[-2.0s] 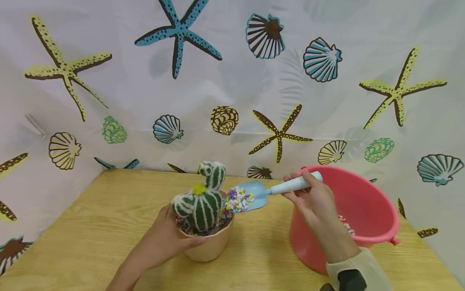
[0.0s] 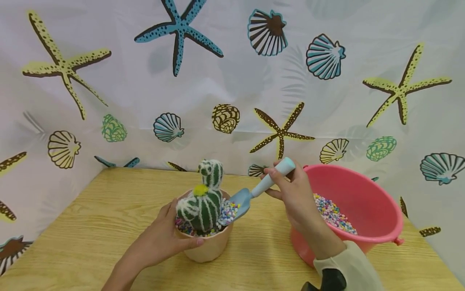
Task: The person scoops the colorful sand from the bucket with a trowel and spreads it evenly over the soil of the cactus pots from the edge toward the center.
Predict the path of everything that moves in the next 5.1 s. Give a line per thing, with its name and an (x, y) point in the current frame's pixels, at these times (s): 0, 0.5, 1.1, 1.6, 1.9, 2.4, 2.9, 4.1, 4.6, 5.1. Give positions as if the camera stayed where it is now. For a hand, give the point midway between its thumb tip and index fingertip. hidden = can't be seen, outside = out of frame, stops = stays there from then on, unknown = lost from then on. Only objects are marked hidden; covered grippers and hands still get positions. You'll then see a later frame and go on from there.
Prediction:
light blue trowel: (251, 196) (258, 185) (249, 185) (257, 191) (270, 189) (298, 182) (326, 179) (367, 188) (361, 194) (357, 198)
left hand: (189, 206) (188, 206) (188, 206) (184, 207) (184, 208) (182, 217) (192, 227) (255, 213) (270, 196) (280, 190)
right hand: (256, 165) (260, 158) (252, 161) (260, 162) (275, 159) (306, 152) (336, 150) (359, 158) (342, 162) (338, 171)

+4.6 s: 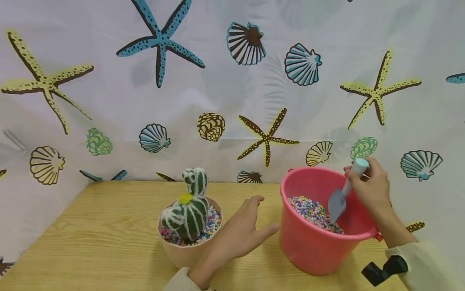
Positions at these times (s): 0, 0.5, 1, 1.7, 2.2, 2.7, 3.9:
light blue trowel: (344, 194) (341, 199) (340, 197) (315, 188) (343, 196) (322, 191) (332, 192)
left hand: (256, 201) (266, 195) (280, 191) stops
right hand: (325, 164) (322, 173) (320, 171) (305, 165) (324, 170) (317, 161) (341, 168)

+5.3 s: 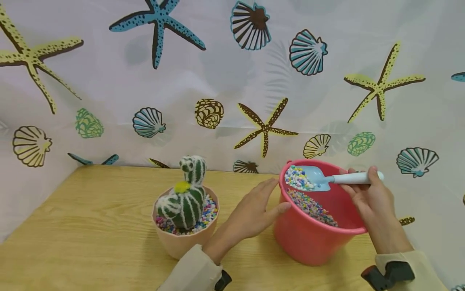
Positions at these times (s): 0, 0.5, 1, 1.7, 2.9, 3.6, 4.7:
light blue trowel: (328, 179) (320, 182) (310, 184) (291, 190) (267, 197) (251, 206) (243, 211)
left hand: (268, 184) (252, 188) (235, 200) (210, 217) (156, 224) (161, 206) (163, 212)
right hand: (343, 162) (340, 164) (331, 165) (317, 168) (290, 170) (275, 175) (265, 182)

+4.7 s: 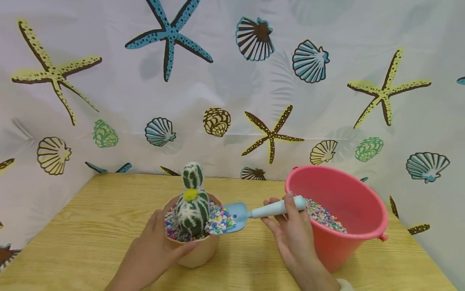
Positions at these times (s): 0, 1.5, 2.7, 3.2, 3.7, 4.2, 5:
light blue trowel: (249, 215) (244, 211) (239, 204) (243, 197) (237, 204) (278, 190) (349, 189)
right hand: (270, 187) (254, 181) (239, 176) (240, 169) (238, 175) (283, 159) (357, 159)

